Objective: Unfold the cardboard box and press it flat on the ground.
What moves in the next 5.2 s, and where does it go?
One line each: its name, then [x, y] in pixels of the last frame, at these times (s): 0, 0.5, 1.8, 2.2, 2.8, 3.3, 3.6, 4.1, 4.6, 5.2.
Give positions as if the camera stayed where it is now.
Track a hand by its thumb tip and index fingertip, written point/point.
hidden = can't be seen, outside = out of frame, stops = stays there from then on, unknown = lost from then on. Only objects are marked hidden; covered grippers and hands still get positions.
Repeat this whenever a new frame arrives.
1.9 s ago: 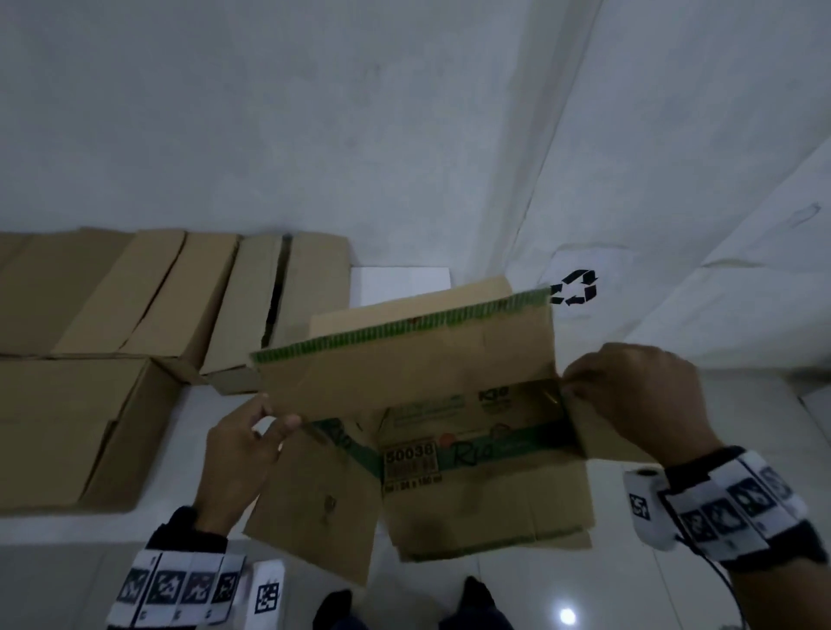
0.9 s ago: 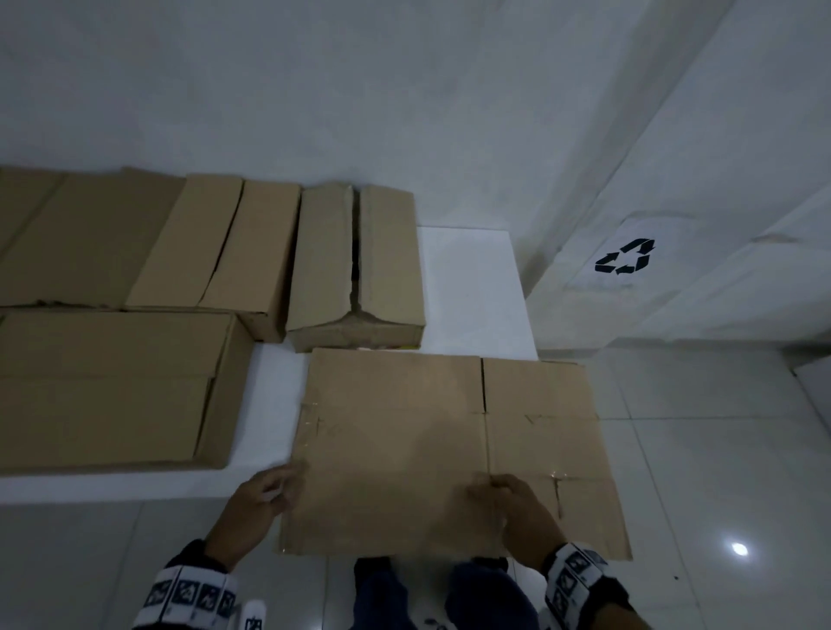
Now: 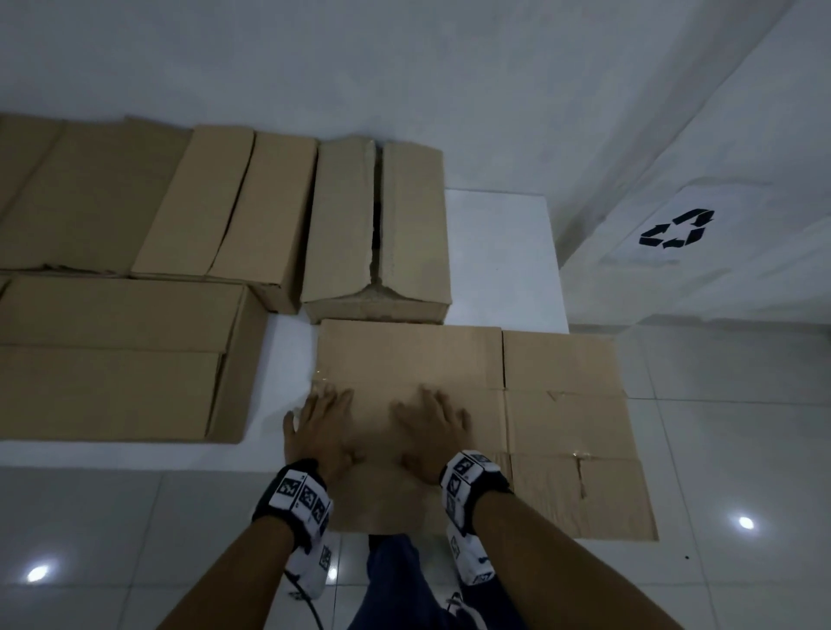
brown cardboard box with green print inside: [470, 429] [475, 430] [459, 435] [451, 431] [451, 458] [566, 449] [720, 447] [778, 449] [727, 434] [589, 420]
left hand: [365, 448]/[345, 386] [364, 447]/[348, 386] [380, 411]/[359, 371] unknown
right hand: [404, 455]/[397, 407] [472, 459]/[475, 403] [567, 455]/[588, 421] [513, 504]/[518, 519] [510, 536]/[523, 545] [664, 510]/[668, 509] [822, 512]/[826, 501] outside [803, 458]/[792, 445] [631, 426]/[627, 422]

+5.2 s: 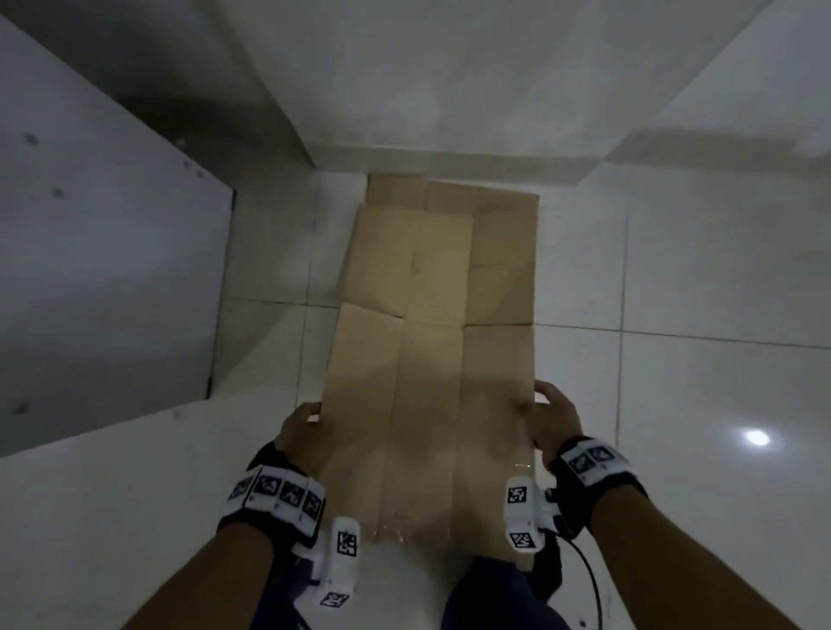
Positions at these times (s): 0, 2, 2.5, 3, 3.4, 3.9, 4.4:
brown cardboard box with green print inside: [432, 377] [301, 346] stops

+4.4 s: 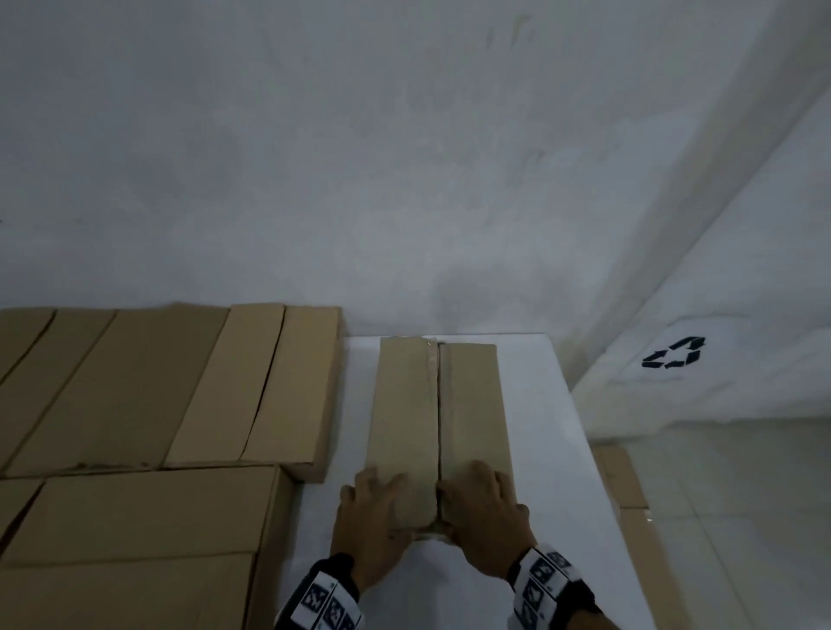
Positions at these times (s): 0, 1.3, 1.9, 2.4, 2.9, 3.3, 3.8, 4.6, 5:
cardboard box with yellow Panther print inside: [439, 433] [474, 437] [472, 484] [465, 488] [477, 483] [475, 486] [480, 501] [489, 504] [498, 494]
left hand: [411, 527]/[404, 472] [414, 496]/[420, 479] [375, 489]/[375, 463] [391, 511]/[341, 464] [409, 483]/[410, 447] [457, 547]/[456, 523] [416, 525]/[425, 515] [391, 527]/[391, 495] [406, 512]/[393, 495]
right hand: [448, 528]/[440, 484] [530, 497]/[535, 495] [502, 571]/[539, 612] [530, 551]/[522, 520] [479, 578]/[474, 565] [516, 555]/[507, 528] [569, 529]/[559, 506] [606, 528]/[614, 515] [631, 538]/[621, 509]

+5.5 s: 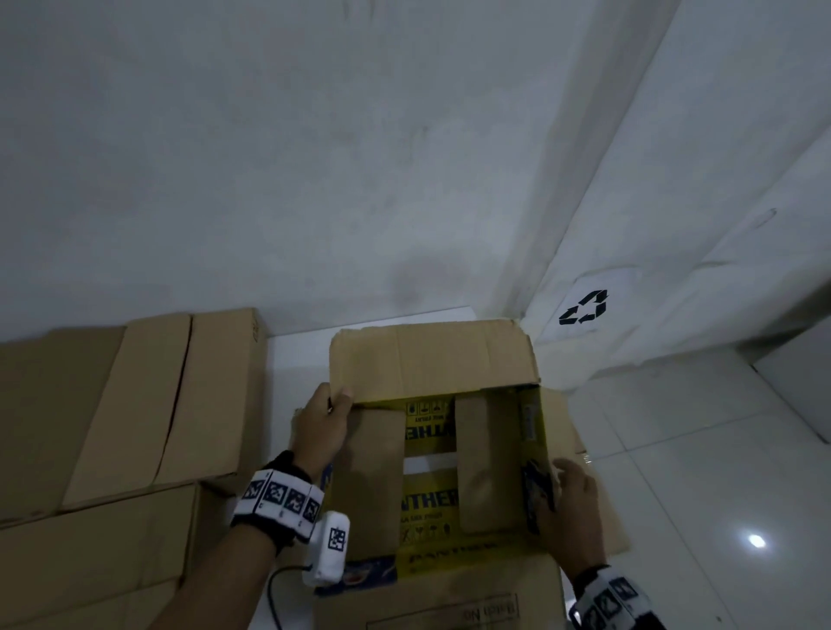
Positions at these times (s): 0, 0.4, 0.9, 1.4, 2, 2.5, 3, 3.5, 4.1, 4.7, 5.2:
cardboard box with yellow Panther print inside: [435, 474] [459, 463] [465, 454] [444, 458] [425, 459] [458, 421] [430, 497] [441, 506] [447, 493] [449, 496] [456, 493]
left hand: [347, 389]/[339, 415] [339, 379]/[340, 405] [309, 371]/[315, 387] [310, 372]/[312, 396] [293, 393]/[305, 402] [338, 383]/[344, 386] [294, 550]/[300, 545] [319, 587]/[312, 524] [331, 564]/[325, 506] stops
right hand: [535, 501]/[550, 471] [411, 434]/[412, 437] [374, 419]/[368, 416] [478, 452]/[475, 414] [562, 397]/[565, 371] [616, 343]/[608, 346] [509, 489]/[486, 453] [471, 543]/[455, 510] [390, 559]/[377, 500] [460, 517]/[461, 458] [508, 491]/[510, 447]

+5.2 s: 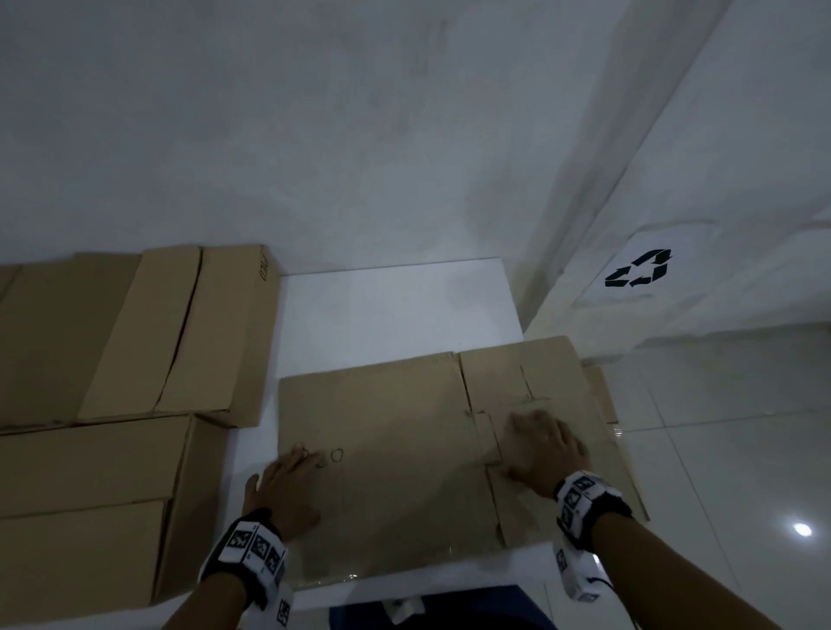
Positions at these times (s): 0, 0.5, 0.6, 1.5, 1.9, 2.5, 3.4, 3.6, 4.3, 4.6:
cardboard box with yellow Panther print inside: [448, 457] [446, 459] [440, 462] [421, 474] [445, 485] [660, 561] [800, 519] [776, 513] [618, 468] [590, 446]
left hand: [317, 510]/[320, 449] [310, 503]/[318, 452] [310, 491]/[318, 452] [332, 411]/[329, 392] [339, 411]/[335, 417] [533, 487]/[531, 503] [681, 457]/[687, 468] [688, 491]/[693, 496] [584, 508]/[579, 502] [568, 495]/[563, 493]
right hand: [503, 464]/[515, 419] [533, 452]/[552, 412] [532, 453]/[548, 424] [418, 542]/[472, 563] [483, 544]/[492, 535] [778, 624]/[769, 617] outside outside/[821, 520] [661, 456]/[652, 452] [632, 454]/[625, 450]

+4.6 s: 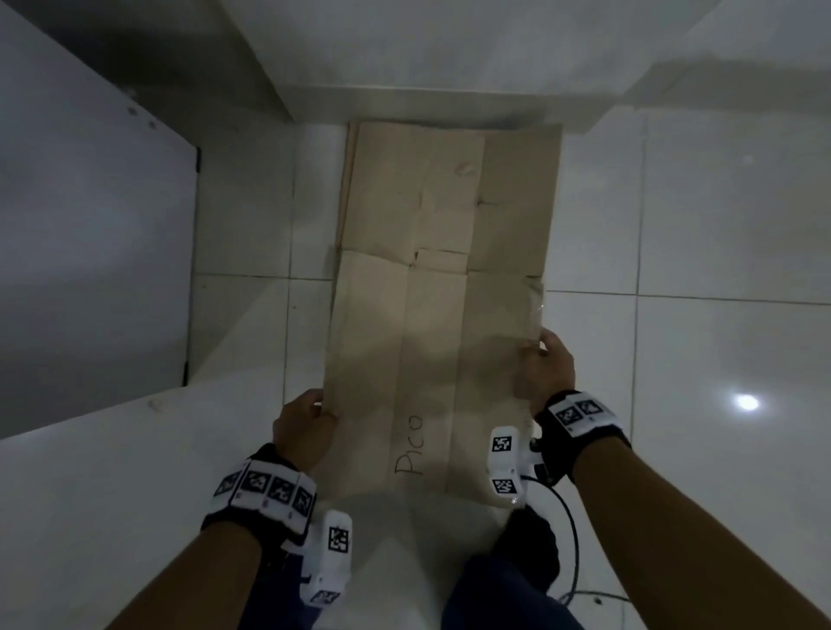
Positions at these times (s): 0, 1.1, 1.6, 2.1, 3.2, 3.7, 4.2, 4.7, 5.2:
cardboard box with yellow Panther print inside: [438, 312] [404, 323] stops

